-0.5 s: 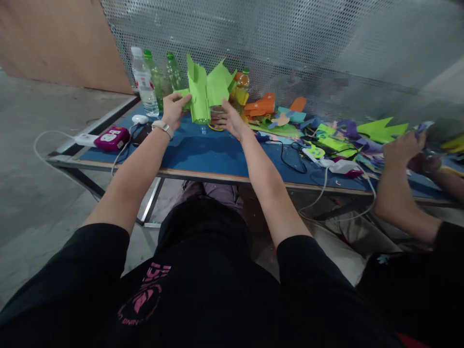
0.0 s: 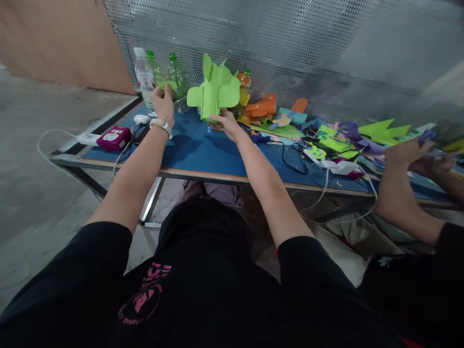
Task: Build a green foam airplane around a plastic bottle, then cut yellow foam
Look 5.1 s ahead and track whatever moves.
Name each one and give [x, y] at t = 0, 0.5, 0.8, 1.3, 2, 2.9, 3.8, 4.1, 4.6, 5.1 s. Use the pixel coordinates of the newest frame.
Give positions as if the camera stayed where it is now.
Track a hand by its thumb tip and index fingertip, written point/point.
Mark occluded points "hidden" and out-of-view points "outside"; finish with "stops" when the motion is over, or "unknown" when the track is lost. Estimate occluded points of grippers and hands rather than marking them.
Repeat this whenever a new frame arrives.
green foam airplane built around a plastic bottle: [210, 98] [209, 98] [208, 100] [209, 100] [208, 101] [210, 101] [209, 110] [209, 110] [208, 114] [205, 117]
small green foam strip: [167, 86] [176, 85] [181, 86] [175, 88] [172, 89] [182, 86] [187, 101] [187, 101] [187, 107] [162, 91]
left hand: [165, 82]/[175, 89] [174, 74]/[179, 90] [180, 93]/[177, 83] [180, 70]/[177, 89] [177, 87]/[173, 97] [184, 92]/[178, 95] [191, 106]/[186, 106] [190, 107]/[186, 105] [189, 113]/[190, 109] [167, 97]/[168, 96]
right hand: [203, 113]/[210, 113] [205, 114]/[209, 111] [205, 118]/[211, 114] [204, 121]/[210, 114] [205, 121]/[210, 114] [208, 122]/[213, 114] [208, 123]/[213, 120] [206, 123]/[213, 120] [207, 125]/[215, 124] [211, 113]/[222, 122]

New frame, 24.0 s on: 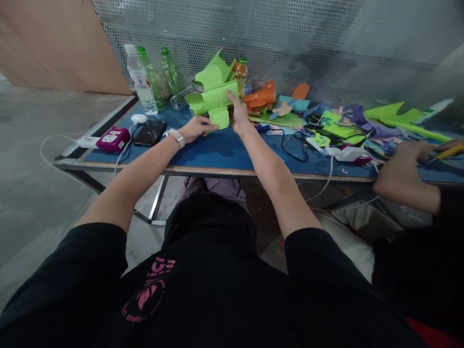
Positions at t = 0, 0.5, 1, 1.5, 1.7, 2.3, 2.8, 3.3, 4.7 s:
right hand: [228, 79]/[225, 92] [223, 87]/[223, 92] stops

